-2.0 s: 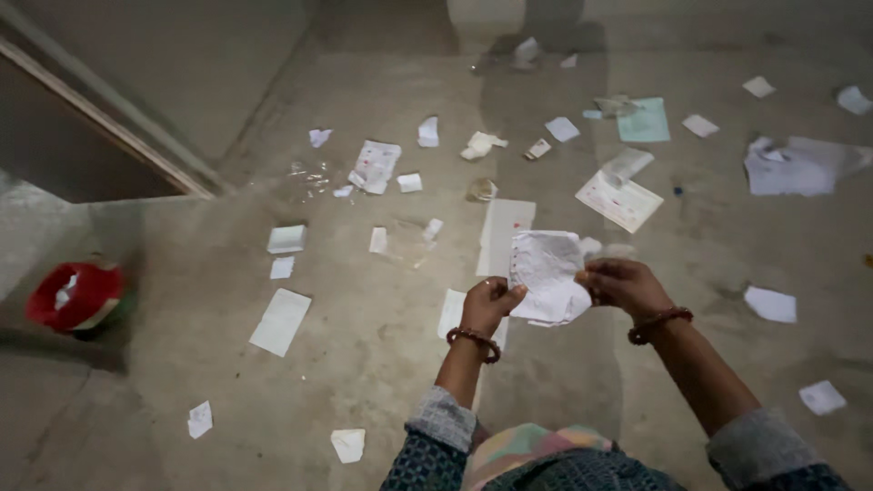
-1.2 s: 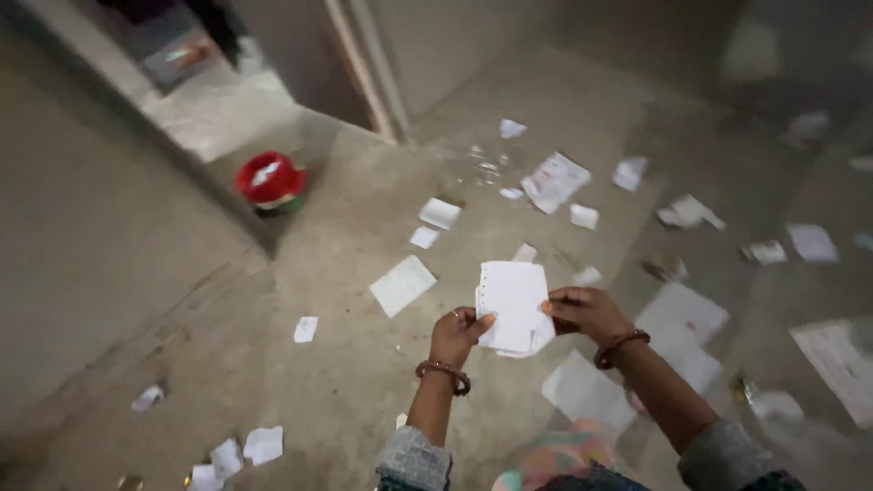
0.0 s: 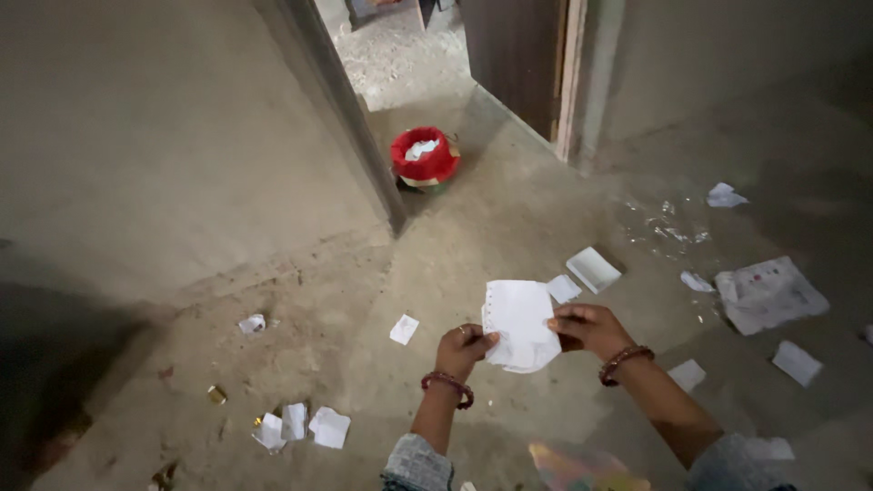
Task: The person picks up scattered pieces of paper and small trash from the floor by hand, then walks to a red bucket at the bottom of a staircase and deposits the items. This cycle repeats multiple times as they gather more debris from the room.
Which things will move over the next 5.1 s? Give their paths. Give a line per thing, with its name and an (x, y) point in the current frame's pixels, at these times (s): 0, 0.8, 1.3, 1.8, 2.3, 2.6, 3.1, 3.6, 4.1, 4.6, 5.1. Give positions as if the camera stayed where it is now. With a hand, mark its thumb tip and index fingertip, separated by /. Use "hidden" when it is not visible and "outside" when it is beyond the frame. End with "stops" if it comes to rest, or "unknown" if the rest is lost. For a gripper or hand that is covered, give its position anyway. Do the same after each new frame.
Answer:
white torn notebook paper: (520, 325) (499, 232) (488, 185) (468, 159) (444, 131) (433, 135) (426, 136) stops
left hand: (495, 336)/(490, 338) (481, 226)/(479, 232) (464, 168)/(462, 174) (446, 142)/(444, 146) (429, 116)/(422, 116) (419, 123)/(416, 118) (408, 127)/(409, 124) (402, 129)/(402, 127) (405, 116)/(402, 118) (403, 88)/(394, 86) (396, 64)/(376, 65)
right hand: (552, 321)/(550, 321) (522, 200)/(521, 203) (504, 152)/(506, 155) (485, 121)/(487, 120) (455, 92)/(454, 94) (443, 98)/(440, 100) (430, 102)/(428, 101) (432, 117)/(430, 113) (432, 114)/(432, 113) (416, 90)/(414, 88) (399, 60)/(392, 57)

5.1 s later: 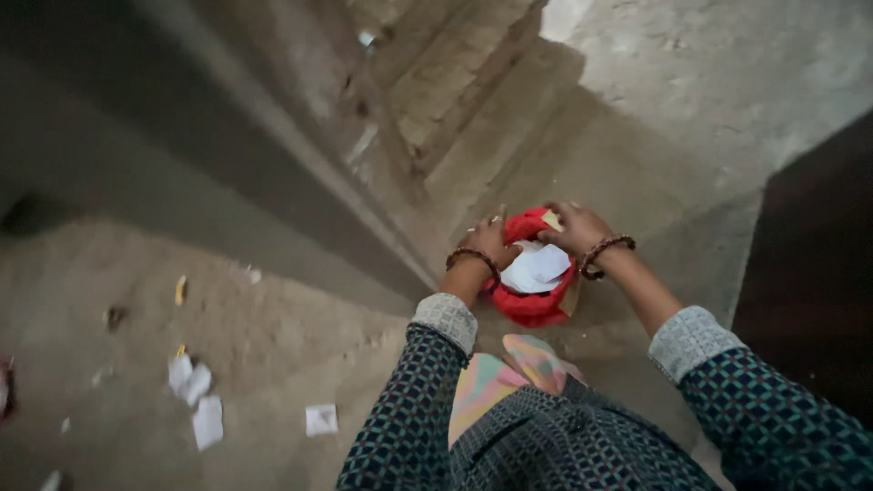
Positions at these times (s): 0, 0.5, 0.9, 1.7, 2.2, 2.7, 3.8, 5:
left hand: (520, 250)/(500, 205) (423, 338)/(400, 310) (310, 423)/(270, 392) outside outside outside outside outside
right hand: (542, 236)/(549, 206) (447, 313)/(433, 289) (323, 398)/(297, 369) outside outside outside outside outside

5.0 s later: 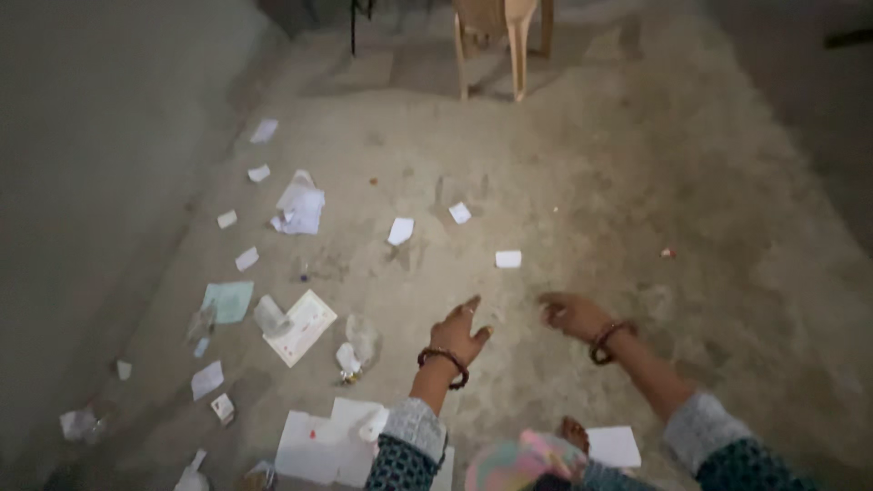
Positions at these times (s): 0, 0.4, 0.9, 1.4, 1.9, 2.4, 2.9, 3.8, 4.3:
small white rectangular card: (507, 259) (507, 259) (507, 259) (507, 259) (507, 259) (512, 261) (503, 237) (480, 168) (449, 172)
left hand: (489, 331)/(475, 296) (485, 282)/(466, 254) (472, 228)/(457, 220) (497, 260)/(487, 256) (504, 279)/(498, 273) (513, 274)/(509, 276) (495, 244)/(490, 250) (470, 178)/(461, 186) (438, 185)/(425, 197)
right hand: (546, 320)/(540, 303) (545, 257)/(544, 251) (548, 211)/(550, 206) (538, 248)/(540, 248) (534, 277)/(541, 273) (522, 272)/(526, 274) (520, 247)/(521, 250) (500, 174)/(504, 179) (473, 169)/(475, 173)

